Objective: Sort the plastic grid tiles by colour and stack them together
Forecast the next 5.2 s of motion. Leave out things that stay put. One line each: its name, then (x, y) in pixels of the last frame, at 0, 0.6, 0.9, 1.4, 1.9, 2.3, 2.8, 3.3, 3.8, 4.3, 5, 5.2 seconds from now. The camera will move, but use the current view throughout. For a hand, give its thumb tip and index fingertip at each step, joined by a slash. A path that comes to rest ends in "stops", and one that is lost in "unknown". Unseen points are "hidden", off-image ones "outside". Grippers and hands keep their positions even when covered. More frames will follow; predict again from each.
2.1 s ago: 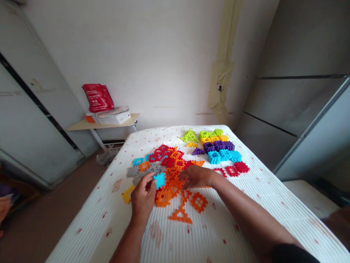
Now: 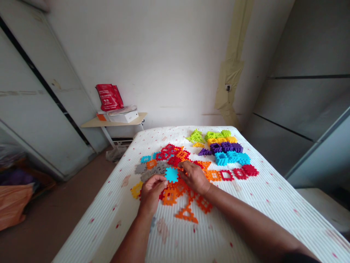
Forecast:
solid light blue square tile: (172, 175) (170, 171) (170, 172) (170, 176) (170, 175) (170, 174) (248, 141) (249, 154) (247, 155) stops
left hand: (166, 182)/(164, 180) (165, 181)/(161, 179) (169, 181)/(161, 170) (164, 179)/(160, 176) stops
right hand: (182, 172)/(178, 170) (176, 181)/(174, 168) (175, 181)/(172, 168) (177, 180)/(172, 173) (171, 187)/(172, 174) (173, 184)/(173, 171) (245, 146)/(250, 143) (248, 158)/(251, 154) (251, 157)/(249, 154) (252, 161)/(249, 155) (245, 163)/(250, 157) (245, 163)/(250, 157)

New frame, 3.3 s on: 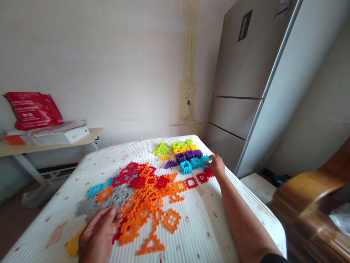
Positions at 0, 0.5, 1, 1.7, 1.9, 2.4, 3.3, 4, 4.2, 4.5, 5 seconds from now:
light blue four-hole grid tile: (110, 182) (110, 182) (110, 182) (110, 182) (110, 182) (110, 182) (110, 182) hidden hidden hidden (121, 192)
left hand: (115, 209)/(114, 208) (116, 209)/(114, 208) (117, 209)/(115, 208) (117, 209)/(116, 208) (117, 210)/(115, 208) (118, 209)/(116, 207) (113, 210)/(115, 210) (119, 175)/(116, 172) (123, 173)/(119, 172) (116, 183)/(117, 180) (114, 196)/(120, 192)
right hand: (207, 162)/(209, 158) (209, 161)/(208, 159) (210, 165)/(208, 159) (206, 168)/(208, 161) (206, 167)/(208, 161) (207, 165)/(209, 160) (204, 164)/(208, 159) (206, 157)/(206, 154) (205, 158)/(204, 154) (205, 158)/(204, 155) (203, 158)/(201, 155)

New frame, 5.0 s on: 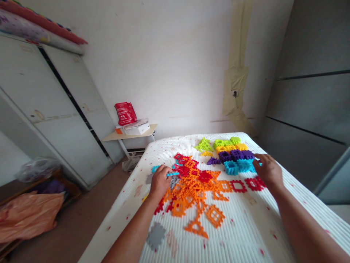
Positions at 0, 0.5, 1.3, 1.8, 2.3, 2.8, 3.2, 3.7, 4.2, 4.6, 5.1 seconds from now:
light blue four-hole grid tile: (172, 175) (184, 192) (183, 190) (193, 187) (195, 187) (189, 189) (188, 187) (247, 154) (245, 163) (243, 162) (241, 162)
left hand: (168, 176)/(172, 175) (176, 197)/(182, 184) (178, 193)/(179, 195) (186, 195)/(189, 191) (185, 191)/(185, 183) (184, 190)/(182, 191) (184, 190)/(181, 191) (180, 186)/(179, 182) (179, 186)/(179, 183) (180, 187)/(179, 183) (177, 184)/(178, 183)
right hand: (256, 160)/(253, 156) (248, 160)/(244, 156) (250, 160)/(246, 158) (203, 182)/(201, 183) (199, 187)/(200, 181) (195, 194)/(196, 184) (192, 199)/(191, 185) (244, 157)/(249, 155) (245, 165)/(250, 165) (243, 166)/(248, 162) (244, 163)/(247, 157)

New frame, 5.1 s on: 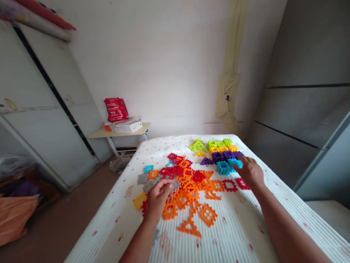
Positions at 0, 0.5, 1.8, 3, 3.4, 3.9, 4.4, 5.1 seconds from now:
light blue square grid tile: (170, 164) (170, 164) (173, 162) (168, 164) (178, 182) (186, 187) (190, 188) (236, 161)
light blue open frame tile: hidden hidden hidden (167, 165) (177, 182) (186, 187) (187, 192) (178, 179)
right hand: (236, 163)/(238, 158) (235, 160)/(234, 157) (233, 162)/(230, 161) (226, 163)/(224, 162) (203, 181)/(199, 180) (194, 184)/(193, 190) (195, 194)/(194, 189) (237, 163)/(239, 161)

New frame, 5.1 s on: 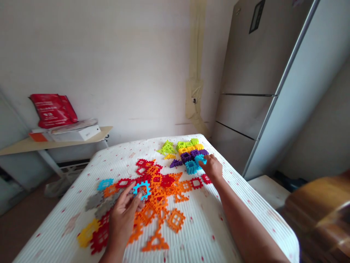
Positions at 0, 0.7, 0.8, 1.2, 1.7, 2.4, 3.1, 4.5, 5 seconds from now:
light blue open frame tile: (142, 191) (144, 189) (144, 189) (147, 189) (155, 194) (157, 194) (176, 165) (189, 167) (191, 167)
light blue four-hole grid tile: (106, 184) (106, 184) (106, 184) (106, 184) (106, 184) (106, 184) (106, 184) (106, 184) (118, 183)
left hand: (142, 194)/(133, 183) (144, 194)/(135, 182) (144, 195)/(135, 182) (147, 197)/(139, 182) (152, 201)/(148, 185) (153, 202)/(151, 185) (150, 200)/(149, 188) (134, 193)/(135, 185) unknown
right hand: (201, 161)/(204, 159) (199, 162)/(203, 161) (199, 162)/(203, 160) (192, 163)/(193, 159) (160, 207)/(156, 190) (161, 203)/(159, 186) (176, 173)/(179, 168) (188, 165)/(192, 162) (186, 166)/(187, 163)

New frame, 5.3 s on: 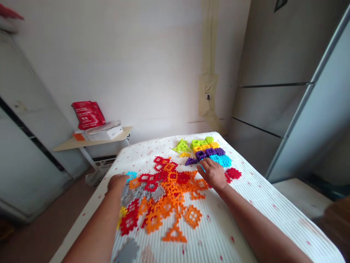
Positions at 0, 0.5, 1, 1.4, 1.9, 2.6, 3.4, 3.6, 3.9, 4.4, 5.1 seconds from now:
light blue four-hole grid tile: (146, 177) (158, 176) (175, 188) (176, 188) (180, 177) (215, 157) (215, 159) stops
right hand: (199, 166)/(200, 166) (191, 174)/(192, 176) (181, 191)/(181, 183) (177, 197)/(179, 185) (184, 185)/(184, 174) (216, 160)/(219, 158) (216, 160)/(218, 159) (216, 160)/(218, 158) (215, 160)/(217, 159) (215, 157)/(216, 154) (187, 183)/(188, 186)

